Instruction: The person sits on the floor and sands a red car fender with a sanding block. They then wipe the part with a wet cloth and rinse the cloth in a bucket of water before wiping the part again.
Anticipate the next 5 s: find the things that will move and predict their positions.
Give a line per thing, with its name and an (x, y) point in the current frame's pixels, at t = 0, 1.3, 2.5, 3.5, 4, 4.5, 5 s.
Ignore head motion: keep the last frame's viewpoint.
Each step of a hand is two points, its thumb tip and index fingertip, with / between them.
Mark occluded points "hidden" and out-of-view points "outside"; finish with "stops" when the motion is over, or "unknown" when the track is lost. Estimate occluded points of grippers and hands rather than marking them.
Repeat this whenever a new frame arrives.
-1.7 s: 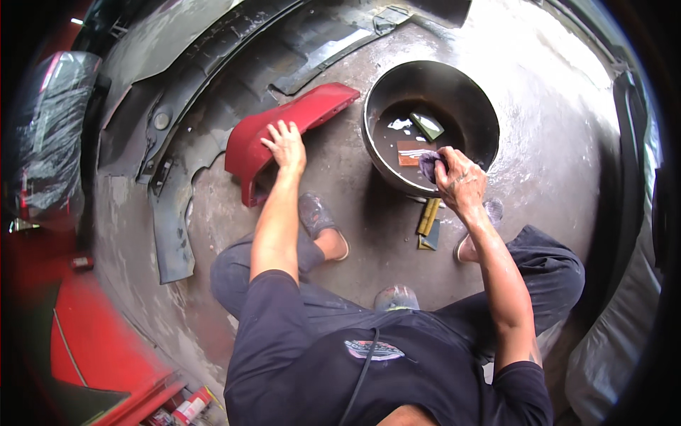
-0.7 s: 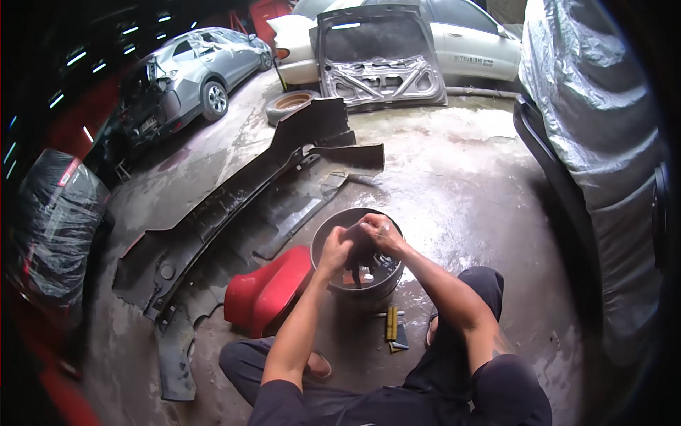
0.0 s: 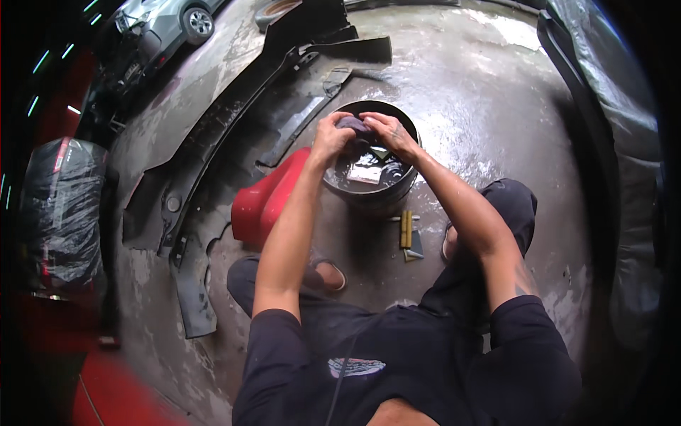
purple cloth: (354, 128) (360, 139) hidden (369, 159) (365, 134) (361, 133) (358, 147)
left hand: (354, 133)/(354, 117) (359, 142)/(362, 126) (361, 139)/(366, 124) (366, 156)/(376, 162) (364, 151)/(359, 121) (360, 129)/(362, 128) (299, 92)/(349, 112)
right hand: (370, 120)/(363, 118) (370, 161)/(367, 157) (373, 149)/(373, 153) (368, 149)/(362, 141) (372, 144)/(374, 132) (367, 147)/(372, 125) (358, 180)/(357, 184)

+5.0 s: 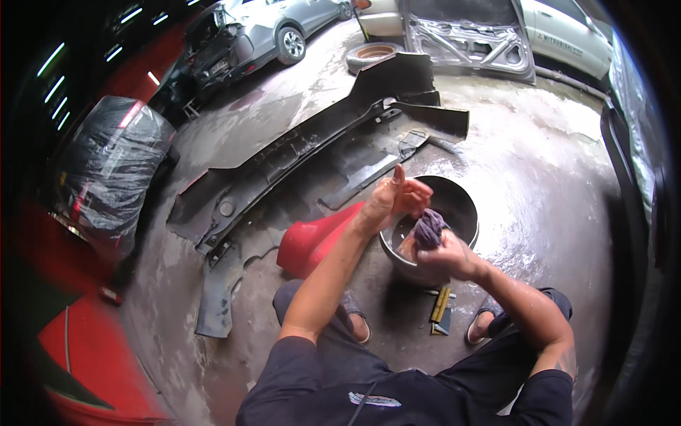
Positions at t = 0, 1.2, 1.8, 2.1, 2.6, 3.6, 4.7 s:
purple cloth: (429, 229) (421, 226) (438, 203) (431, 204) (447, 214) (436, 204) (438, 226)
left hand: (393, 165)/(428, 193) (413, 183)/(418, 194) (423, 216)/(420, 202) (440, 222)/(439, 203) (442, 234)/(446, 227) (442, 197)/(442, 177) (439, 216)/(435, 214)
right hand: (421, 258)/(418, 260) (418, 236)/(426, 225) (441, 175)/(434, 177) (442, 166)/(438, 163) (447, 167)/(440, 167) (451, 183)/(430, 191) (429, 247)/(429, 246)

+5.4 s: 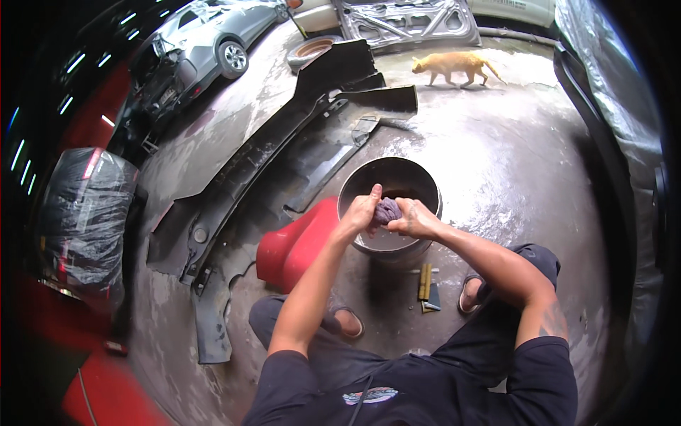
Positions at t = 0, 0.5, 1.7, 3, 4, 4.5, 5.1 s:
purple cloth: (386, 211) hidden (385, 217) hidden hidden (364, 201) (348, 204)
left hand: (378, 185)/(383, 212) (331, 289)/(393, 330) (371, 168)/(395, 177) (407, 156)/(409, 167) (381, 158)/(382, 165) (365, 203)/(357, 182) (328, 192)/(328, 179)
right hand: (389, 228)/(393, 216) (395, 342)/(375, 340) (386, 235)/(390, 238) (376, 217)/(377, 219) (385, 206)/(394, 195) (375, 203)/(377, 201) (368, 206)/(363, 195)

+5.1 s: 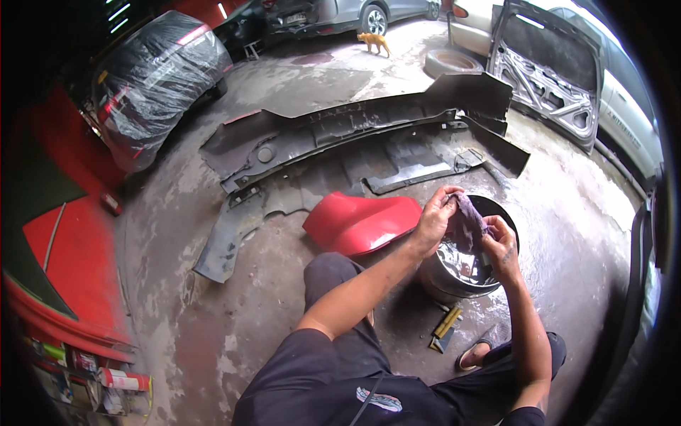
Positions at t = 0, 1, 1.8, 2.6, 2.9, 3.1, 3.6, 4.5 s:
purple cloth: (465, 222) (473, 206) (458, 223) (446, 241) (471, 237) (431, 214) (442, 214) (447, 266)
left hand: (456, 201)/(462, 190) (466, 214)/(469, 207) (430, 187)/(453, 188) (491, 278)/(502, 257) (479, 238)/(483, 223) (432, 203)/(438, 199) (465, 202)/(465, 177) (471, 276)/(470, 254)
right hand: (481, 235)/(480, 223) (504, 192)/(494, 173) (492, 180)/(491, 163) (419, 233)/(414, 219) (448, 232)/(451, 223) (450, 231)/(443, 225) (452, 189)/(453, 165) (454, 205)/(453, 201)

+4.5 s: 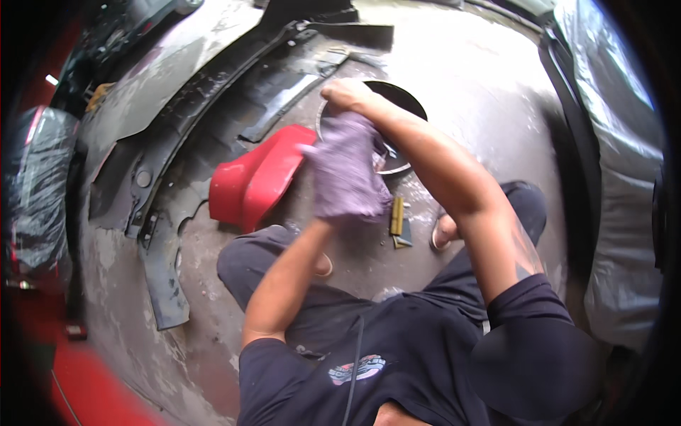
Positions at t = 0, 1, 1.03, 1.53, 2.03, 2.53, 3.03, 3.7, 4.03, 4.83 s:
purple cloth: (347, 170) (375, 178) (395, 188) (344, 143) (318, 220) (411, 143) (397, 152) (404, 123) (361, 93) (398, 112)
red car fender panel: (257, 179) (257, 179) (257, 179) (257, 179) (257, 179) (257, 179) (252, 184) (214, 127) (251, 108) (325, 105)
left hand: (380, 164)/(365, 143) (389, 163)/(388, 134) (399, 178)/(401, 148) (338, 151)/(335, 125) (346, 170)/(352, 142) (283, 163)/(288, 163) (262, 189)/(267, 183) (187, 156)/(189, 139) (232, 166)/(231, 142) (297, 180)/(299, 149)
right hand: (321, 105)/(319, 103) (314, 156)/(311, 150) (313, 159)/(309, 152) (364, 137)/(359, 114) (304, 193)/(293, 166) (396, 149)/(390, 126) (405, 192)/(395, 164) (377, 134)/(376, 114) (340, 95)/(338, 79) (367, 101)/(368, 88)

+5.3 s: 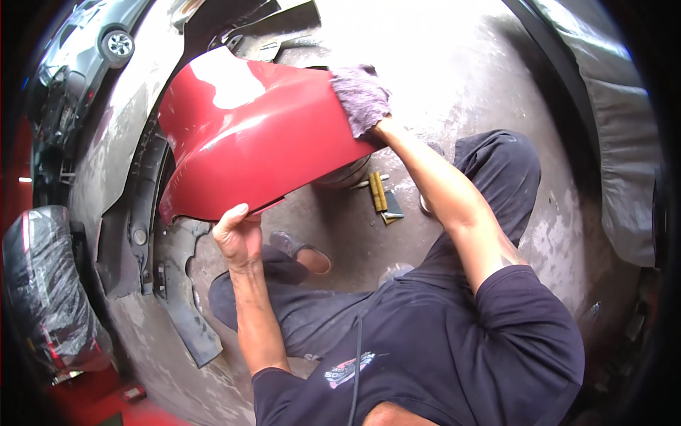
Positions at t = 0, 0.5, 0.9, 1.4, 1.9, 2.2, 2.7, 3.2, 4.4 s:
purple cloth: (360, 98) (385, 87) (336, 133) (337, 131) (260, 161) (362, 99) (351, 109) (383, 117) (323, 119)
red car fender panel: (261, 133) (286, 136) (282, 132) (253, 140) (248, 150) (253, 154) (291, 140) (285, 139) (277, 136)
left hand: (240, 209)/(231, 179) (236, 197)/(231, 169) (240, 203)/(237, 176) (241, 196)/(241, 169) (238, 200)/(237, 170) (248, 195)/(248, 166) (241, 205)/(242, 179) (244, 201)/(243, 177) (313, 180)/(324, 180)
right hand: (338, 94)/(332, 83) (377, 88)/(373, 79) (350, 143)/(340, 124) (329, 137)/(319, 114) (276, 160)/(259, 142) (362, 115)/(354, 102) (351, 107)/(347, 90) (396, 117)/(397, 125) (334, 140)/(316, 125)

